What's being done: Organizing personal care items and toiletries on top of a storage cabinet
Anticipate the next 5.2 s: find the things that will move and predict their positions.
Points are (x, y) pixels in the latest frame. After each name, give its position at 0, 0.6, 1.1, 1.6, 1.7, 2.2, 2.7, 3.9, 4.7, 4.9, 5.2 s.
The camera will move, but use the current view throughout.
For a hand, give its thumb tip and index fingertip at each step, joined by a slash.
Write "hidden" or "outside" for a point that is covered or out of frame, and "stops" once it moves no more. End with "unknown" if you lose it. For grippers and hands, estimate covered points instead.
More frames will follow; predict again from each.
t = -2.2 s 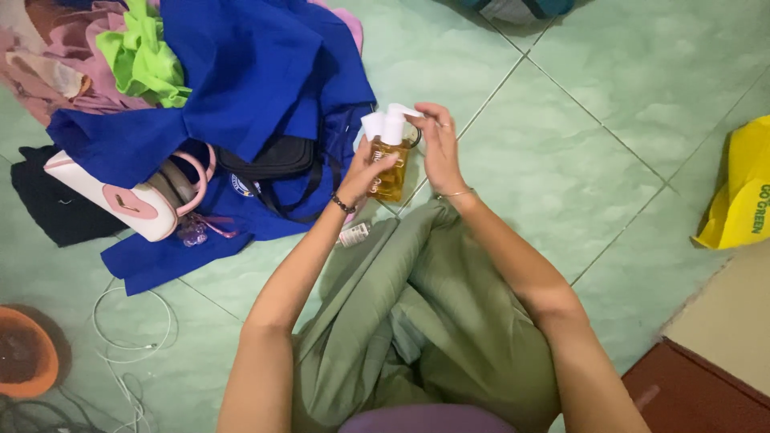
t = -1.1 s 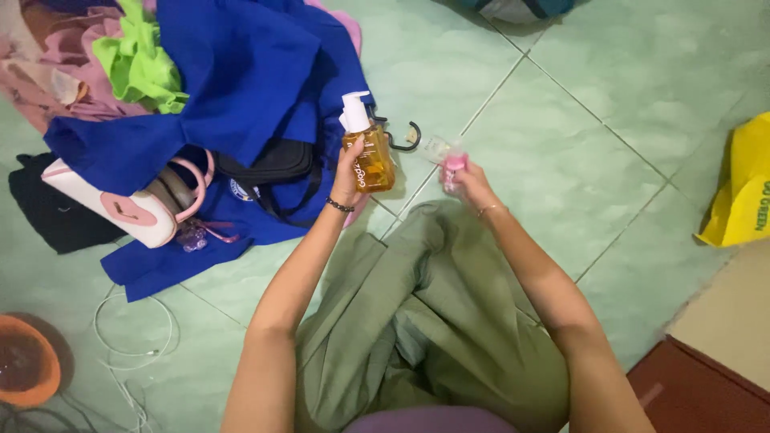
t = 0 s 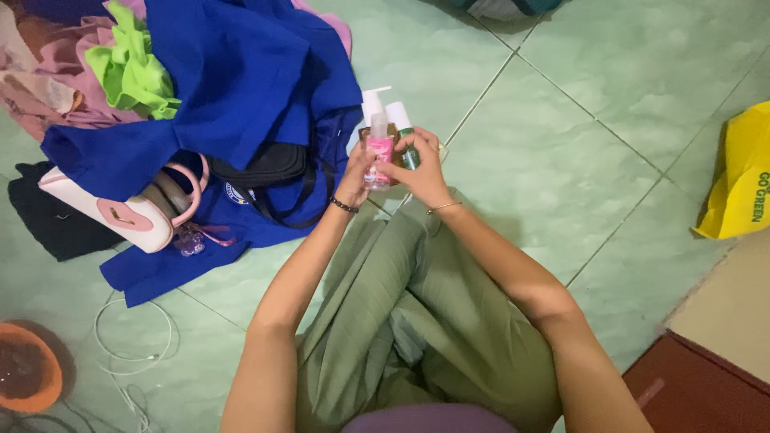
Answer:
amber pump bottle: (371, 135) (372, 143) (372, 145) (370, 152) (374, 156) (370, 174) (372, 170) (348, 166) (342, 171) (352, 177) (360, 199)
green bottle with white cap: (405, 142) (413, 143) (419, 157) (419, 163) (421, 159) (430, 156) (436, 149) (367, 144) (357, 148) (367, 151) (376, 173)
small clear bottle with pink label: (379, 156) (379, 162) (390, 165) (393, 167) (397, 169) (402, 181) (402, 181) (402, 181) (411, 177) (427, 177) (440, 180)
clear bottle with yellow cap: (438, 143) (438, 143) (438, 143) (438, 143) (438, 143) (438, 143) hidden (421, 156) (395, 182) (410, 174) (426, 175)
left hand: (374, 147)/(380, 134) (385, 160)/(383, 138) (400, 160)/(385, 146) (400, 161)/(383, 151) (402, 163)/(384, 153) (381, 165)/(369, 162) (378, 162)/(374, 157) (336, 155)/(363, 148) (331, 160)/(355, 149) (342, 166)/(365, 157) (345, 186)/(368, 175)
right hand: (381, 168)/(397, 150) (423, 143)/(430, 120) (424, 144)/(413, 147) (414, 145)/(407, 154) (409, 146)/(408, 155) (412, 149)/(420, 157) (420, 142)/(422, 148) (424, 169)/(434, 146) (378, 199)/(400, 182) (388, 189)/(401, 179) (401, 185)/(425, 171)

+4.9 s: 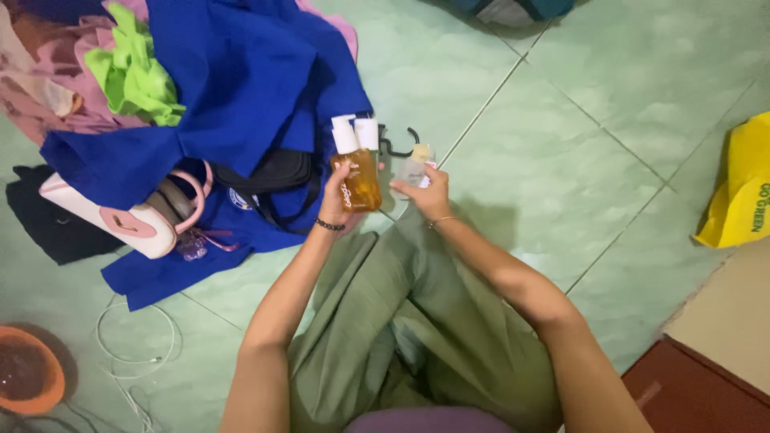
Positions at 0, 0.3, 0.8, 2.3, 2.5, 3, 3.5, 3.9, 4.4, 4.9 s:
amber pump bottle: (355, 174) (363, 197) (331, 391) hidden hidden hidden hidden hidden hidden hidden
green bottle with white cap: (369, 148) (379, 172) (401, 305) hidden hidden hidden hidden hidden hidden hidden
clear bottle with yellow cap: (413, 171) (429, 174) (551, 290) hidden hidden hidden hidden hidden hidden hidden
left hand: (345, 164)/(368, 154) (349, 184)/(371, 173) (252, 372)/(351, 300) unknown
right hand: (391, 186)/(404, 175) (404, 184)/(428, 169) (524, 311)/(549, 271) unknown

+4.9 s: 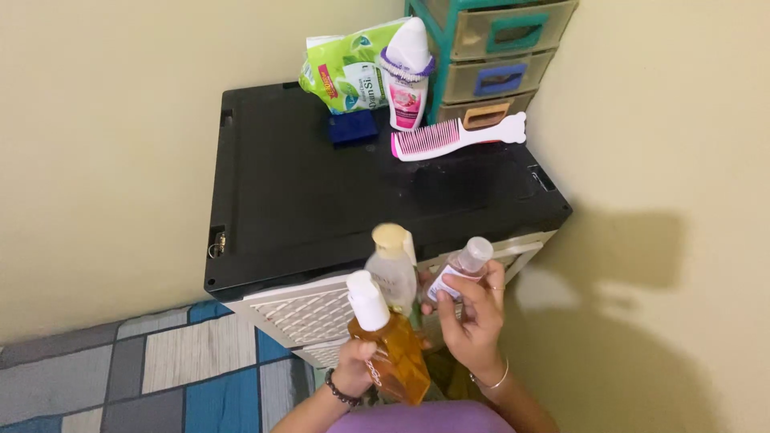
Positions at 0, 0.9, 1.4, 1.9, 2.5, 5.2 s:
amber pump bottle: (389, 346) (390, 319) (426, 304) (434, 281) (437, 268) (409, 248)
small clear bottle with pink label: (458, 274) outside outside hidden hidden hidden
clear bottle with yellow cap: (391, 268) (373, 236) (406, 217) (415, 195) (414, 189) (379, 174)
left hand: (374, 347)/(405, 297) (369, 313)/(407, 254) (409, 293)/(435, 242) (420, 272)/(444, 226) (426, 258)/(418, 216) (363, 222)/(399, 210)
right hand: (440, 292)/(442, 278) outside outside unknown

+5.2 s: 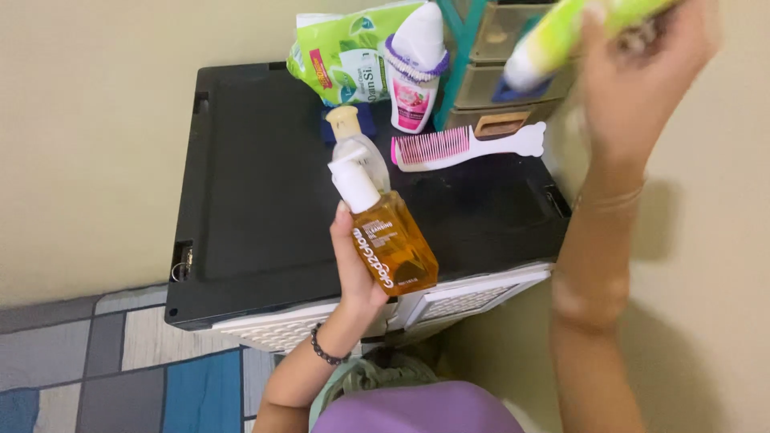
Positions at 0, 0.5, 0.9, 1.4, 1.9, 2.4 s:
amber pump bottle: (389, 236) (376, 239) (392, 247) (400, 252) (399, 287) (399, 288)
green bottle with white cap: hidden hidden hidden (354, 201) (360, 195) (368, 189)
clear bottle with yellow cap: (357, 154) (343, 159) (362, 166) (374, 170) (407, 193) (392, 201)
lime green tube: (565, 34) (430, 193) stops
left hand: (339, 207)/(380, 193) (327, 216)/(364, 197) (343, 220)/(375, 200) (357, 222)/(396, 211) (363, 244)/(412, 226) (362, 262)/(399, 227)
right hand: (553, 45)/(590, 11) (456, 176)/(478, 130) unknown

